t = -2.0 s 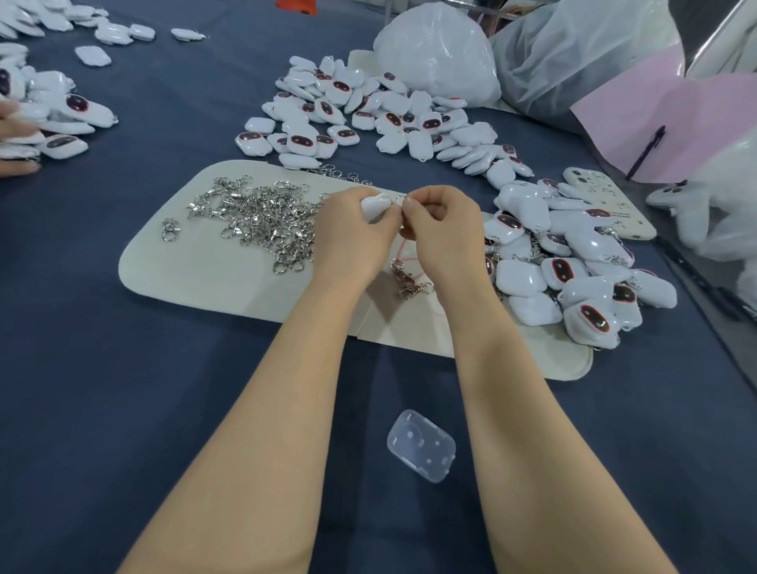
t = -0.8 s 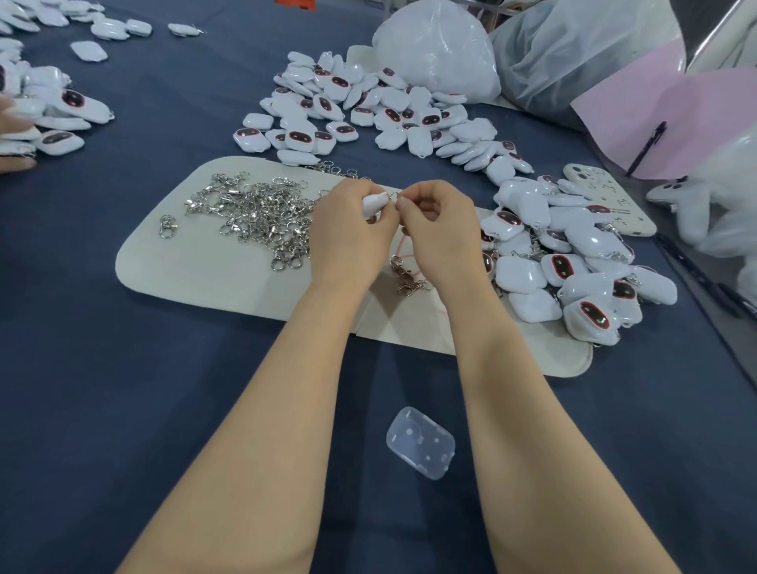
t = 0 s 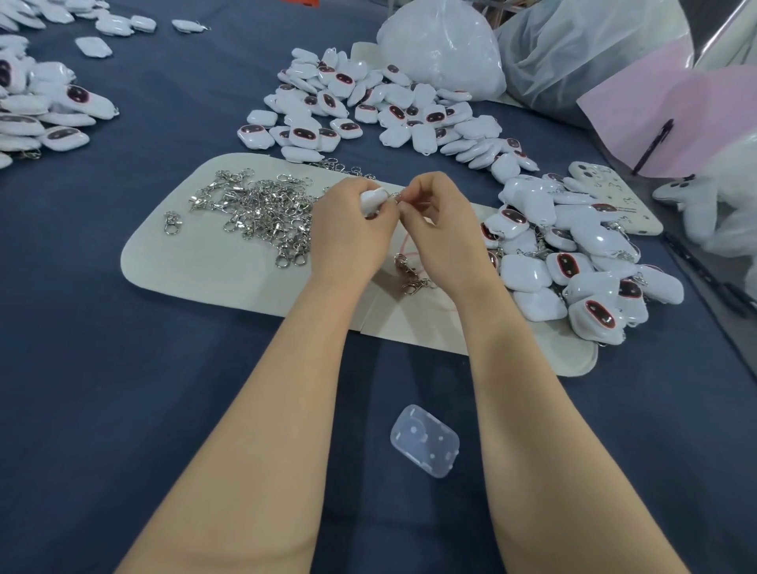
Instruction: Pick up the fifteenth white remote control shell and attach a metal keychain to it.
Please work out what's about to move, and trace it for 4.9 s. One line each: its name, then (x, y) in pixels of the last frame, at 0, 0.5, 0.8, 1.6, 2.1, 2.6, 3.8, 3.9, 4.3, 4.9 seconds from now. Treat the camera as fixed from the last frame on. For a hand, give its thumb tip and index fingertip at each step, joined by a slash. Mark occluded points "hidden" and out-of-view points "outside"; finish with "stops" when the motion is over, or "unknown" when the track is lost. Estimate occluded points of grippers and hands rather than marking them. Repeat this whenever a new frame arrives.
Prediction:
white remote control shell: (373, 200) (369, 202) (379, 192) (378, 204) (376, 208) (372, 209) (368, 193) (381, 191) (391, 204) (387, 202)
metal keychain clasp: (395, 198) (391, 203) (418, 202) (409, 207) (403, 213) (399, 210) (396, 197) (418, 215) (432, 180) (410, 180)
left hand: (384, 197)/(382, 206) (383, 209)/(379, 225) (399, 192)/(369, 177) (385, 196)/(384, 185) (385, 204)/(387, 192) (380, 204)/(386, 192) (377, 177)/(379, 176) (381, 178)/(383, 178) (392, 191)/(398, 201) (387, 187)/(391, 196)
right hand: (402, 207)/(403, 198) (400, 207)/(398, 203) (418, 200)/(417, 200) (424, 202)/(419, 203) (415, 209)/(410, 209) (409, 214)/(402, 212) (408, 202)/(395, 197) (407, 205)/(396, 191) (420, 178)/(417, 164) (411, 188)/(406, 181)

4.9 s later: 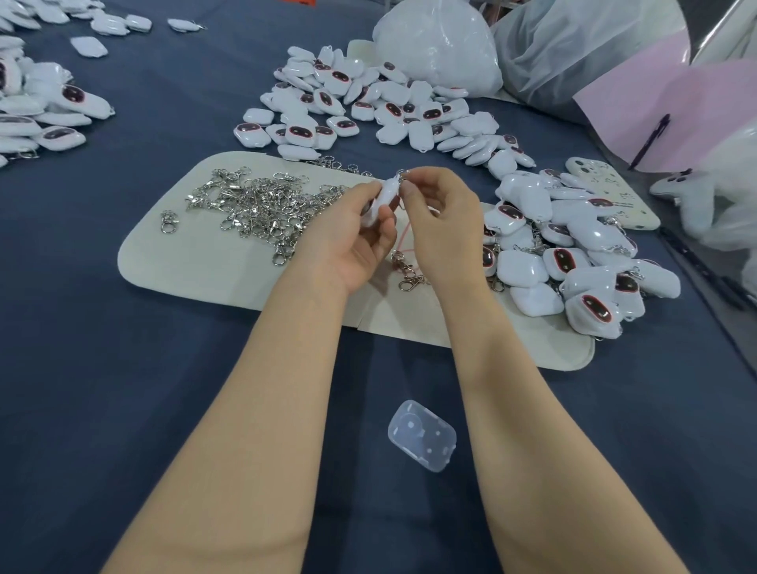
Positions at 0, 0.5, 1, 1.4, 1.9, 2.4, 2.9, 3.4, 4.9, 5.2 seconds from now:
white remote control shell: (383, 199) (386, 202) (375, 195) (378, 200) (373, 197) (581, 177) (542, 234) stops
metal keychain clasp: (406, 176) (409, 183) (405, 191) (402, 208) (412, 199) hidden hidden hidden hidden hidden
white remote control shell: (421, 135) (421, 135) (421, 135) (421, 135) (421, 135) (421, 135) (406, 124) (408, 113) (330, 190) (353, 192)
metal keychain clasp: hidden hidden hidden hidden hidden hidden hidden hidden (378, 204) (391, 190)
left hand: (383, 184)/(386, 193) (386, 191)/(388, 195) (377, 178)/(377, 180) (373, 185)/(372, 191) (377, 175)/(366, 182) (399, 180)/(406, 179) (392, 110)/(396, 109) (396, 97)/(379, 87) (359, 188)/(366, 181) (383, 193)/(388, 187)
right hand: (406, 184)/(401, 178) (418, 182)/(408, 184) (409, 194)/(403, 191) (410, 191)/(404, 186) (412, 200)/(401, 183) (590, 185)/(591, 158) (392, 134)/(406, 117) (427, 104)/(418, 103) (392, 210)/(389, 206) (406, 195)/(401, 185)

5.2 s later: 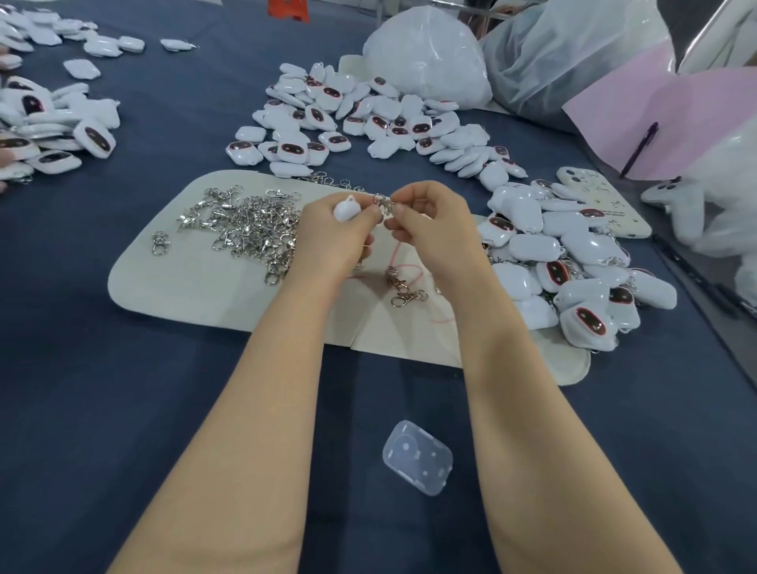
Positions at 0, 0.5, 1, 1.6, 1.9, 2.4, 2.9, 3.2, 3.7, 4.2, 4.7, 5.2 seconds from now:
white remote control shell: (345, 209) (349, 207) (360, 209) (360, 203) (359, 202) (360, 207) (360, 211) (364, 212) (361, 212) (366, 217) (377, 213) (373, 220)
metal keychain clasp: (383, 206) (389, 201) (382, 203) (383, 204) (383, 206) (391, 209) (385, 217) (385, 218) (387, 212) (395, 213) (403, 232) (398, 230)
left hand: (375, 209)/(380, 203) (373, 204)/(376, 204) (372, 197)/(372, 195) (366, 191)/(368, 188) (370, 188)/(368, 181) (382, 199)/(387, 207) (372, 203)/(380, 215) (370, 202)/(374, 210) (366, 209)/(376, 217) (390, 212)/(376, 206) (372, 195)/(380, 206) (369, 197)/(376, 212)
right hand: (398, 211)/(393, 201) (408, 206)/(397, 196) (391, 205)/(377, 198) (397, 204)/(386, 198) (388, 202)/(384, 200) (396, 200)/(395, 205) (394, 208)/(393, 204) (393, 210)/(392, 204) (390, 214)/(391, 212) (399, 214)/(400, 213) (411, 213)/(410, 211) (405, 215)/(400, 214)

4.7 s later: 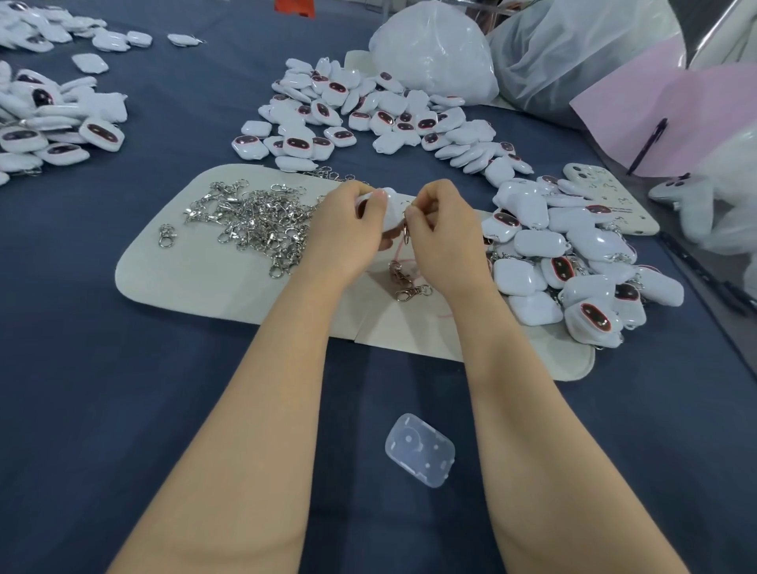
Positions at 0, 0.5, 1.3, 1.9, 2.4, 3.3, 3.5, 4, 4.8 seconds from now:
white remote control shell: (381, 207) (377, 214) (379, 212) (375, 208) (370, 215) stops
metal keychain clasp: (407, 226) (402, 224) (401, 221) (392, 211) (394, 214) (388, 205) (390, 205) (396, 217) (387, 213)
left hand: (376, 189)/(384, 200) (373, 191)/(380, 206) (388, 202)/(404, 191) (383, 198)/(390, 193) (387, 203)/(393, 215) (383, 205)/(384, 208) (383, 201)/(386, 202) (387, 202)/(390, 209) (375, 196)/(379, 204)
right hand: (415, 208)/(414, 205) (409, 209)/(404, 208) (408, 207)/(409, 206) (403, 206)/(392, 196) (403, 203)/(396, 197) (396, 203)/(387, 199) (399, 205)/(391, 202) (402, 198)/(395, 196) (395, 201)/(394, 196)

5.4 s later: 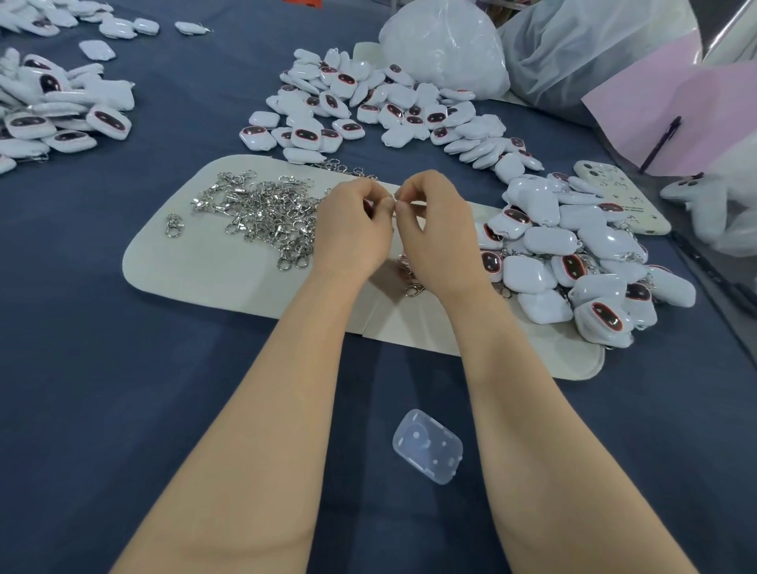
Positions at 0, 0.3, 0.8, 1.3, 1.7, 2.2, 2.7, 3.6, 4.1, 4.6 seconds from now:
white remote control shell: (370, 207) (373, 205) (379, 201) (376, 208) (381, 200) (375, 200) (380, 190) (392, 204) (382, 199) (398, 200)
metal keychain clasp: (396, 205) (404, 205) (406, 205) (401, 207) (406, 209) (397, 205) (406, 213) (412, 186) (414, 203) (418, 180)
left hand: (385, 197)/(393, 206) (388, 195)/(398, 190) (395, 208)/(395, 183) (388, 208)/(390, 189) (390, 204)/(399, 179) (381, 187)/(390, 190) (386, 185)/(385, 169) (394, 195)/(393, 197) (388, 189)/(382, 177) (404, 191)/(409, 197)
right hand: (405, 203)/(401, 199) (418, 201)/(413, 200) (417, 204)/(413, 203) (411, 205)/(405, 205) (412, 207)/(409, 196) (400, 188)/(394, 184) (423, 184)/(416, 194) (421, 180)/(414, 179) (427, 186)/(418, 189) (425, 180)/(420, 177)

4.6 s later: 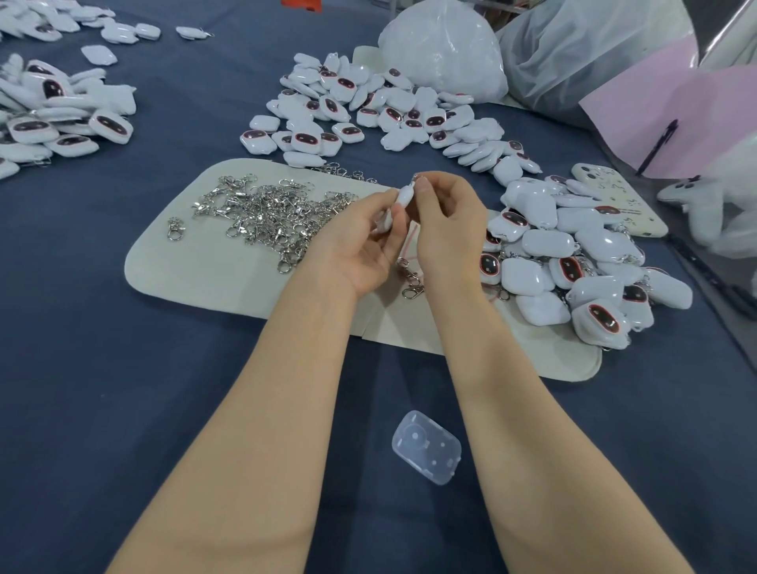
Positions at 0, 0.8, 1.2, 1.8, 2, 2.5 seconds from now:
white remote control shell: (397, 204) (381, 190) (385, 201) (384, 203) (373, 194) (453, 171)
metal keychain clasp: (416, 183) (405, 188) (403, 179) (404, 190) (402, 208) (471, 204)
left hand: (403, 194)/(407, 200) (381, 186)/(380, 180) (387, 190)/(388, 191) (384, 197)/(384, 200) (381, 194)/(382, 175) (458, 181)/(452, 155)
right hand: (423, 183)/(419, 180) (408, 199)/(401, 190) (408, 185)/(405, 178) (414, 188)/(410, 195) (409, 203)/(407, 212) (468, 168)/(467, 161)

